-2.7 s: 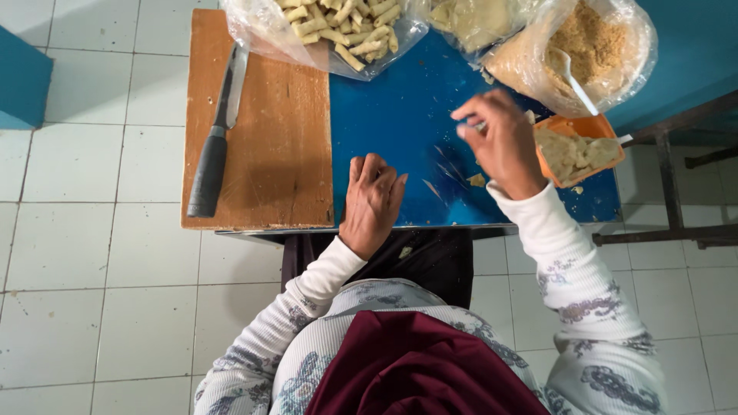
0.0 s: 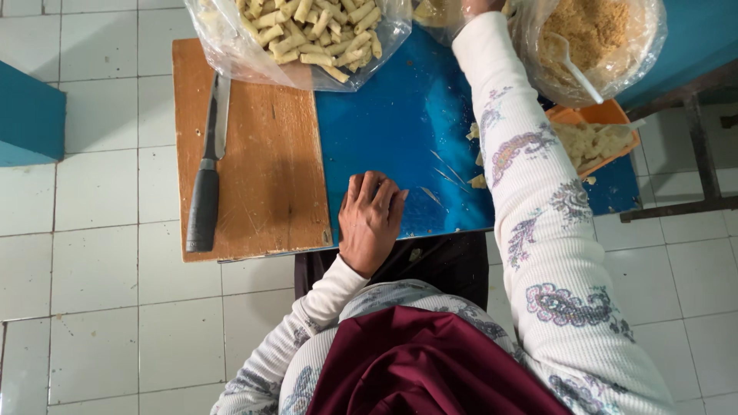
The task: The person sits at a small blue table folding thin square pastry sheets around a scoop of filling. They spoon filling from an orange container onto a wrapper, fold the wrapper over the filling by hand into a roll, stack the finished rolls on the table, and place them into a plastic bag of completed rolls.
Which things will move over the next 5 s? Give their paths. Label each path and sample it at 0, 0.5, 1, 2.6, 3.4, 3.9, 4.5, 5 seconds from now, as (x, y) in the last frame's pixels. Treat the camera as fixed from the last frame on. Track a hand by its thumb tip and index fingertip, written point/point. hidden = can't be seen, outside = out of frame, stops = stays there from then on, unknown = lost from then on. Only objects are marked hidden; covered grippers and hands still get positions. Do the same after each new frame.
stack of pale yellow pastry sheets: hidden hidden (466, 48) (456, 13) (426, 139) (402, 166) (383, 197) (294, 183)
thin square pastry sheet: hidden hidden hidden hidden hidden hidden (454, 157) (431, 154)
left hand: (406, 192)/(394, 195) (406, 190)/(394, 192) (404, 187)/(392, 189) (398, 181)/(391, 181) (427, 179)/(412, 147) (382, 176)/(388, 146) (365, 211)/(382, 169) (282, 180)/(283, 171)

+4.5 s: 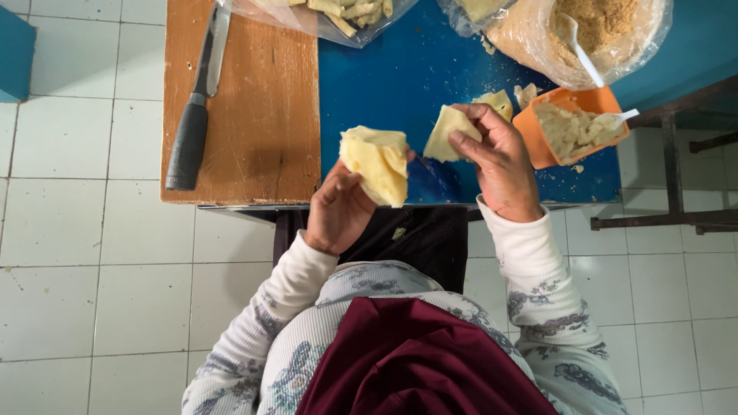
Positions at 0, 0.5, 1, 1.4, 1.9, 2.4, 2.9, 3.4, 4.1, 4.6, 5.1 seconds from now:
stack of pale yellow pastry sheets: (376, 164) (286, 138) (266, 144) (263, 146) (263, 146) (263, 146) (263, 146) (263, 146) (266, 153) (273, 154) (379, 134)
thin square pastry sheet: hidden hidden hidden hidden hidden (423, 132) (411, 82) stops
thin square pastry sheet: (450, 134) (427, 128) (396, 152) (397, 164) (388, 157) (394, 161) (386, 161) (420, 134) (412, 95) stops
left hand: (356, 176)/(377, 137) (274, 133)/(275, 125) (247, 150)/(226, 121) (396, 173)/(381, 168) (388, 169)/(384, 166) (376, 165)/(375, 167) (368, 165)/(367, 170) (355, 176)/(349, 159) (270, 161)/(227, 120) (284, 163)/(233, 116) (376, 136)/(380, 112)
right hand: (455, 135)/(453, 113) (431, 121)/(436, 99) (403, 175)/(399, 159) (401, 157)/(405, 152) (395, 170)/(397, 167) (444, 125)/(439, 125) (417, 102)/(415, 74) (427, 125)/(423, 125) (414, 110)/(408, 94) (412, 111)/(406, 101) (407, 146)/(409, 131)

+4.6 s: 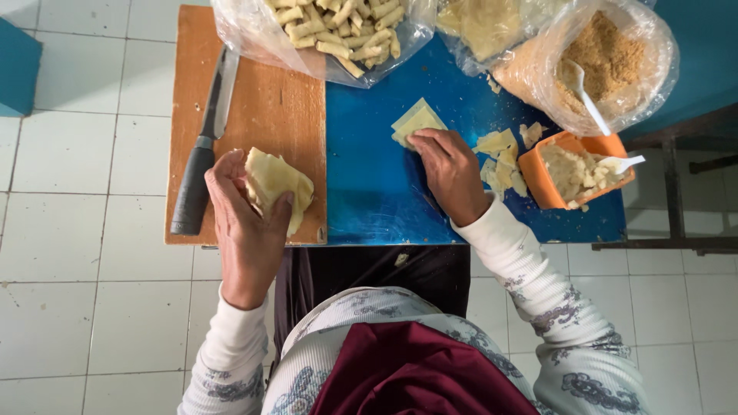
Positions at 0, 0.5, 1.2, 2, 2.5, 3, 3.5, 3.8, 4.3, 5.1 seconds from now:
stack of pale yellow pastry sheets: (278, 188) (384, 170) (410, 171) (399, 174) (387, 181) (374, 199) (374, 213) (377, 210) (391, 184) (380, 187)
thin square pastry sheet: hidden hidden hidden (418, 169) (429, 176) (451, 153) (415, 136) (412, 141) (420, 144) (420, 144)
left hand: (288, 196)/(238, 152) (382, 172)/(386, 147) (385, 173)/(396, 161) (406, 184)/(385, 159) (401, 181)/(381, 160) (378, 199)/(359, 177) (374, 213)/(361, 194) (377, 209)/(365, 188) (384, 190)/(380, 170) (370, 192)/(365, 170)
right hand: (417, 143)/(411, 134) (413, 185)/(415, 171) (419, 188)/(429, 171) (424, 177)/(422, 179) (450, 172)/(440, 175) (468, 153)/(465, 146) (424, 150)/(423, 143) (424, 155)/(420, 138) (403, 200)/(413, 178) (458, 164)/(449, 158)

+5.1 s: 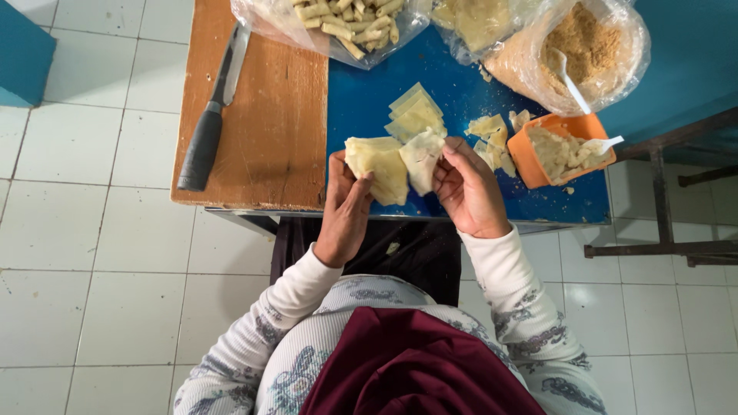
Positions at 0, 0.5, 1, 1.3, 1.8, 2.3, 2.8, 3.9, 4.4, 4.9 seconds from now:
stack of pale yellow pastry sheets: (377, 168) (376, 177) (395, 170) (391, 181) (383, 193) (381, 204) (381, 209) (388, 184) (387, 192) (378, 197)
torn pastry sheet: (422, 159) (459, 146) (492, 163) stops
thin square pastry sheet: hidden hidden hidden (400, 172) (425, 178) (436, 160) (425, 103) (418, 135) (418, 135) hidden
thin square pastry sheet: hidden hidden hidden hidden hidden hidden hidden hidden (414, 181) (415, 136)
left hand: (367, 172)/(363, 152) (364, 181)/(359, 162) (390, 177)/(384, 165) (387, 182)/(376, 170) (372, 187)/(368, 176) (366, 199)/(364, 188) (368, 203)/(367, 192) (357, 179)/(371, 177) (387, 193)/(372, 177) (375, 201)/(361, 185)
right hand: (451, 149)/(443, 144) (478, 152)/(485, 129) (400, 187)/(412, 173) (416, 180)/(420, 176) (440, 171)/(428, 172) (446, 160)/(436, 152) (435, 106)/(435, 103) (402, 194)/(408, 180) (429, 175)/(431, 177) (431, 138)/(434, 138)

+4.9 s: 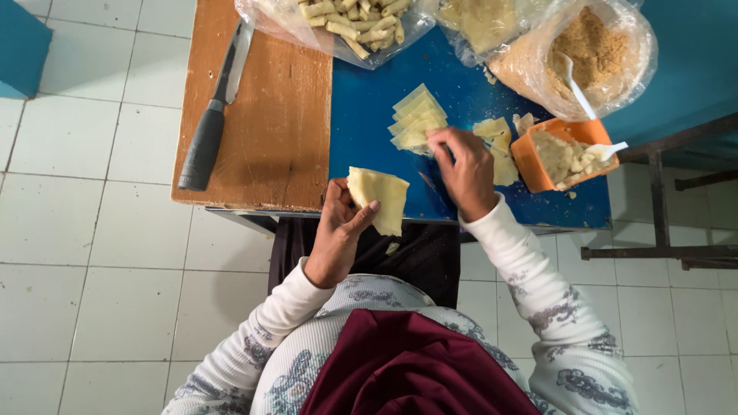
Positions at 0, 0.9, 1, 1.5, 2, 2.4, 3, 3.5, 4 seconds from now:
stack of pale yellow pastry sheets: (379, 198) (391, 172) (392, 174) (395, 174) (397, 175) (394, 193) (382, 195) (394, 176) (397, 167)
thin square pastry sheet: hidden hidden hidden hidden (409, 183) (457, 147) (417, 147) (423, 141) (423, 141)
left hand: (376, 202)/(363, 186) (375, 179)/(375, 167) (375, 178)/(375, 166) (389, 185)/(383, 165) (393, 185)/(389, 164) (383, 193)/(378, 179) (370, 197)/(365, 181) (375, 171)/(379, 164) (390, 171)/(385, 162)
right hand: (433, 139)/(437, 139) (393, 190)/(402, 180) (398, 185)/(403, 180) (407, 180)/(414, 176) (417, 183)/(418, 180) (475, 133)/(471, 131) (437, 162)/(432, 160) (414, 186)/(423, 166) (408, 182)/(416, 171)

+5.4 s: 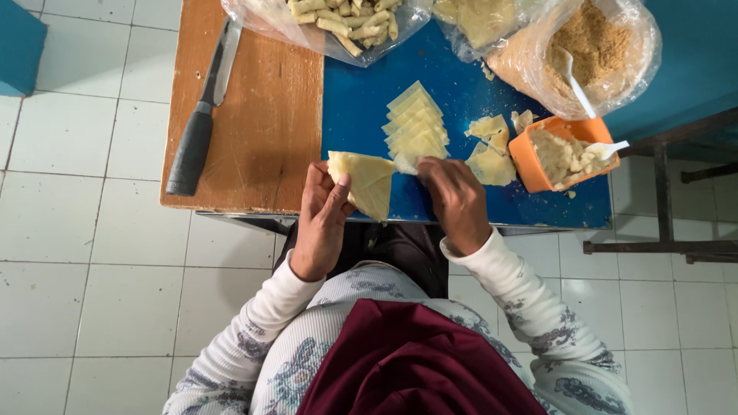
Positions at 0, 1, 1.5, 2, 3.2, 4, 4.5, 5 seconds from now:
stack of pale yellow pastry sheets: (362, 181) (396, 163) (400, 168) (399, 169) (380, 182) (297, 150) (288, 150) (288, 150)
thin square pastry sheet: (416, 157) (427, 141) hidden hidden hidden hidden hidden hidden
thin square pastry sheet: hidden hidden (413, 188) (409, 192) (431, 172) (427, 143) (423, 159) (416, 161)
left hand: (342, 176)/(344, 168) (376, 161)/(380, 153) (408, 181)/(387, 158) (410, 182)/(388, 157) (372, 189)/(365, 165) (297, 139)/(263, 112) (417, 164)/(413, 148) (394, 158)/(401, 150)
right hand: (427, 173)/(424, 167) (412, 172)/(414, 169) (422, 172)/(416, 177) (420, 176)/(414, 182) (453, 159)/(449, 160) (439, 134)/(434, 132) (436, 152)/(435, 160) (436, 163)/(430, 158)

